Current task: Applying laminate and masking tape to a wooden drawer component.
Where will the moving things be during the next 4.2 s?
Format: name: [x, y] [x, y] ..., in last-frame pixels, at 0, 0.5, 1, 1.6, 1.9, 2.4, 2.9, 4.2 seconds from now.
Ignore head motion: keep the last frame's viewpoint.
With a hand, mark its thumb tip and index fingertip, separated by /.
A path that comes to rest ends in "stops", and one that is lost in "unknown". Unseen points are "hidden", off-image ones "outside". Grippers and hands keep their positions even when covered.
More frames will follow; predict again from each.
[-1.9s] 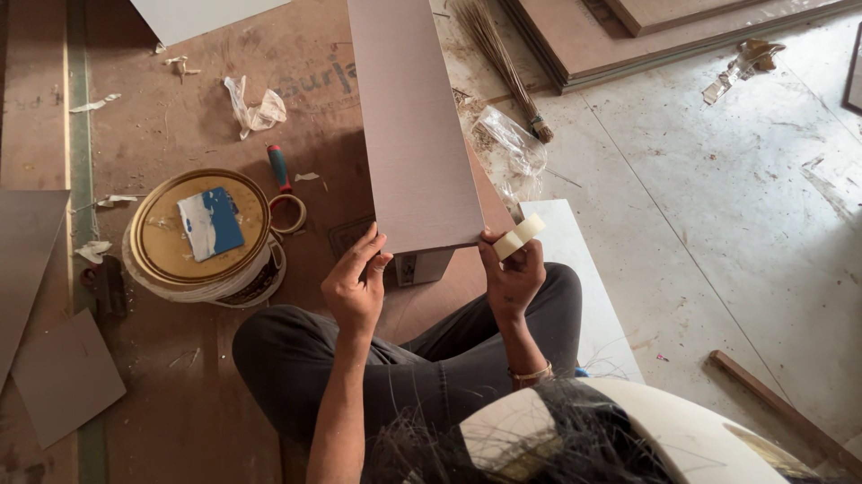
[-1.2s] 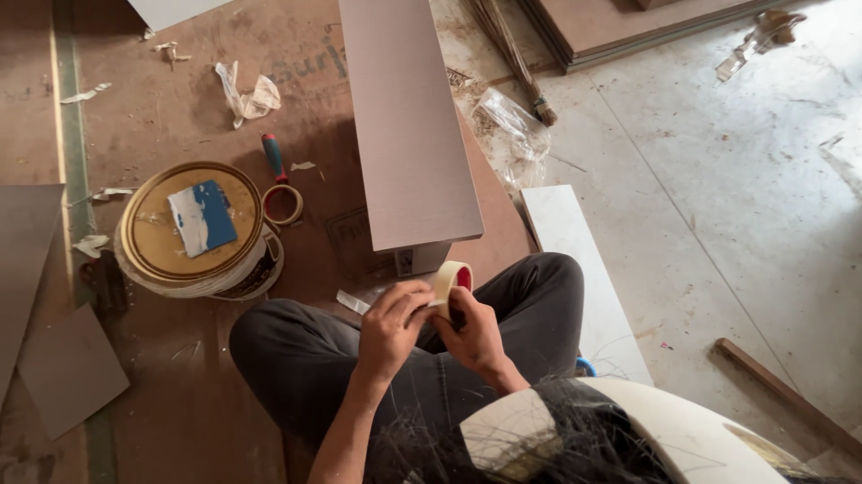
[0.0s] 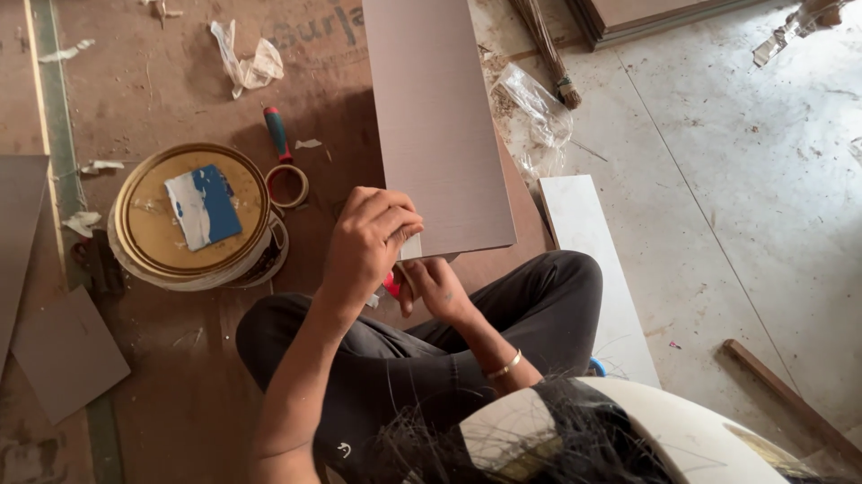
mauve laminated wooden drawer box: [430, 101] [430, 101] [430, 101] [430, 101] [430, 101] [430, 101] [430, 101] [427, 82]
masking tape roll with red core: [400, 281] [393, 284] [377, 278] [466, 265] [484, 265] [466, 272] [468, 273] [524, 209]
left hand: [421, 227]/[414, 219] [408, 233]/[416, 216] [407, 197]/[415, 184] [472, 284]/[459, 269] [496, 231]/[478, 223] [497, 208]/[502, 189] [489, 226]/[507, 200] [391, 194]/[364, 167]
right hand: [409, 256]/[401, 283] [413, 251]/[395, 267] [400, 236]/[395, 266] [459, 301]/[452, 277] [476, 269]/[472, 279] [479, 253]/[466, 276] [476, 241]/[480, 266] [490, 216]/[508, 210]

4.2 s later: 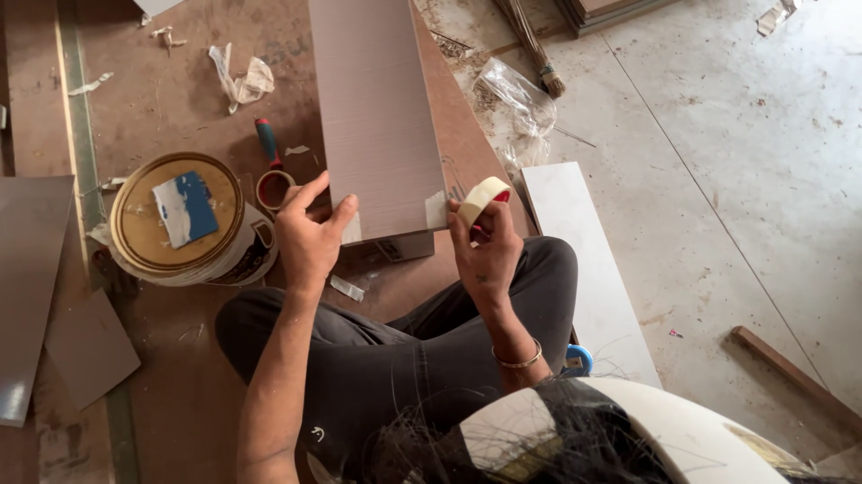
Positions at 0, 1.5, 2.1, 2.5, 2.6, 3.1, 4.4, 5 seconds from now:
mauve laminated wooden drawer box: [373, 87] [391, 66] [398, 77] [419, 87] [413, 87] [423, 98] stops
masking tape roll with red core: [483, 206] [462, 76] [475, 116] [528, 148] [544, 194] [472, 287] [437, 302] [438, 306]
left hand: [353, 197]/[328, 172] [432, 214]/[360, 185] [344, 229]/[331, 206] [426, 249]/[404, 224] [425, 247]/[402, 223] [438, 263]/[423, 248] [461, 233]/[456, 218] [448, 248]/[461, 224]
right hand: [451, 214]/[468, 207] [436, 81]/[447, 80] [446, 122]/[464, 110] [517, 149]/[513, 147] [531, 194]/[532, 187] [460, 312]/[464, 282] [449, 266]/[445, 301] [456, 269]/[444, 291]

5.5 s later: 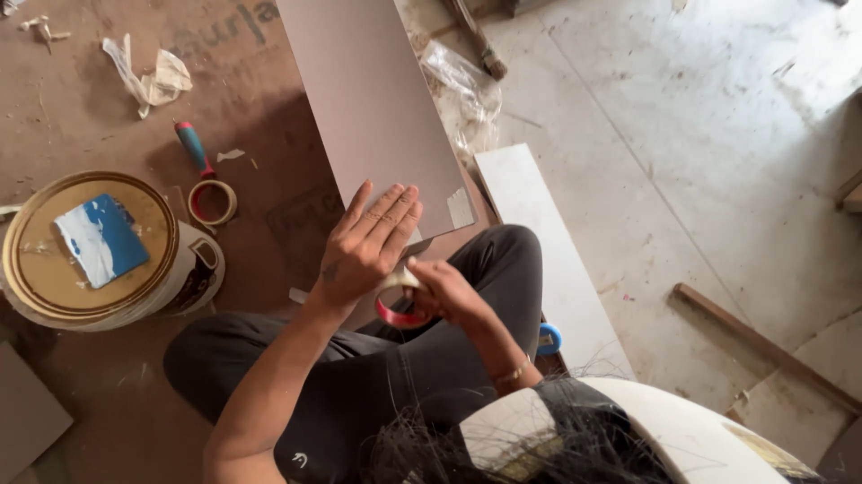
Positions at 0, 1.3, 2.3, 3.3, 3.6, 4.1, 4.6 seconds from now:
masking tape roll with red core: [401, 300] [431, 278] [418, 287] [431, 272] [430, 287] [429, 278] [391, 310]
left hand: [404, 224]/[417, 204] [390, 249]/[354, 204] [401, 224]/[378, 205] [447, 211]/[437, 195] [453, 217]/[446, 188] [426, 224]/[437, 191] [421, 210]/[437, 179]
right hand: [413, 259]/[410, 295] [426, 305]/[420, 278] [415, 314]/[409, 288] [444, 254]/[438, 281] [439, 251]/[432, 281] [443, 257]/[440, 265] [402, 265]/[401, 277]

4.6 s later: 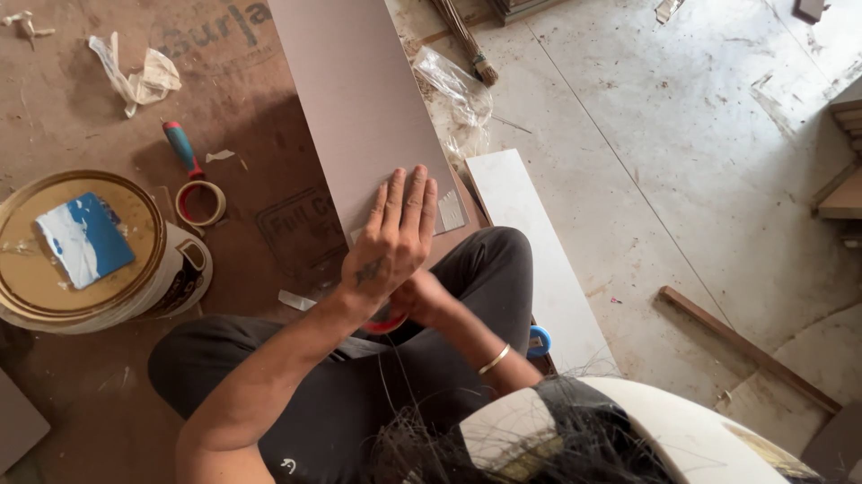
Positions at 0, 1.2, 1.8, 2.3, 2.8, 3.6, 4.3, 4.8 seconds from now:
mauve laminated wooden drawer box: [356, 94] [333, 110] [371, 150] [351, 135] [403, 124] [376, 133] stops
masking tape roll with red core: [384, 313] hidden [456, 109] [461, 47] [542, 113] [361, 271] [286, 307] [271, 304]
left hand: [415, 212]/[431, 182] [385, 288]/[357, 264] [382, 302]/[327, 293] [342, 285]/[338, 307] [298, 234]/[292, 235] [328, 288]/[275, 257] [260, 270]/[237, 280] [263, 239]/[246, 222]
right hand: [394, 268]/[394, 280] [399, 269]/[407, 260] [426, 114]/[450, 102] [443, 52]/[457, 45] [514, 113]/[541, 103] [365, 283]/[358, 267] [282, 297]/[288, 312] [272, 271]/[271, 302]

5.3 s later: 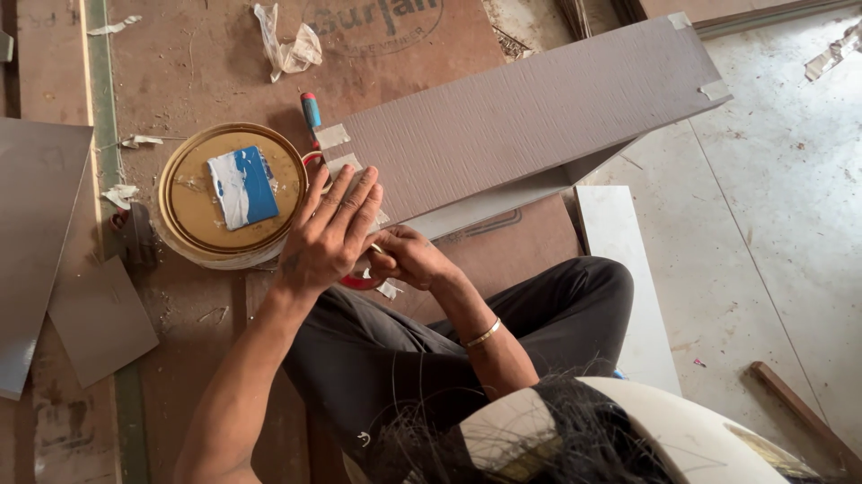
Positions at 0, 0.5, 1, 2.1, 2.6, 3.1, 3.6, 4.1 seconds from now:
masking tape roll with red core: [364, 266] [356, 303] [407, 253] [400, 250] [407, 261] [443, 237] [421, 239] [397, 236]
left hand: [381, 223]/[376, 185] [359, 201]/[369, 178] [411, 270]/[396, 253] [400, 195]/[407, 156] [400, 203]/[403, 154] [439, 199]/[418, 193] [449, 191]/[434, 141] [407, 154]/[422, 122]
right hand: [377, 231]/[359, 247] [376, 270]/[360, 285] [400, 290]/[393, 254] [401, 211]/[419, 230] [411, 271]/[405, 248] [437, 238]/[433, 251] [421, 214]/[417, 233] [409, 196]/[405, 218]

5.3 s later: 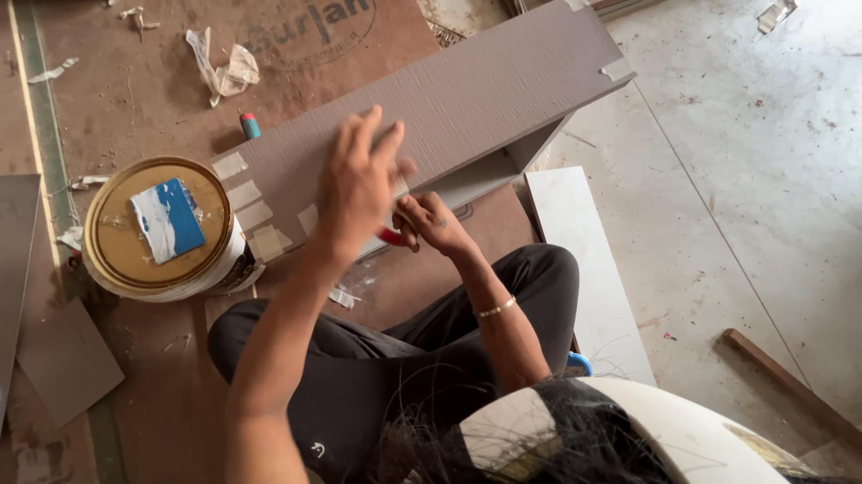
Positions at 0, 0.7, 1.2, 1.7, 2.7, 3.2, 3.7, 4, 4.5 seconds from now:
masking tape roll with red core: [395, 227] [412, 233] [434, 208] [423, 210] [442, 199] [470, 192] [439, 194] hidden hidden
left hand: [414, 168]/[396, 123] [403, 198]/[396, 148] [435, 167]/[412, 163] [447, 162]/[433, 105] [431, 160]/[437, 113] [468, 142]/[449, 137] [466, 123]/[460, 82] [453, 134]/[450, 92] [442, 121]/[445, 89]
right hand: [406, 198]/[397, 221] [413, 246]/[404, 238] [436, 205]/[433, 228] [428, 184]/[426, 207] [438, 211]/[430, 196] [465, 190]/[461, 196] [455, 167]/[444, 190] [443, 157]/[439, 178] [446, 143]/[432, 149]

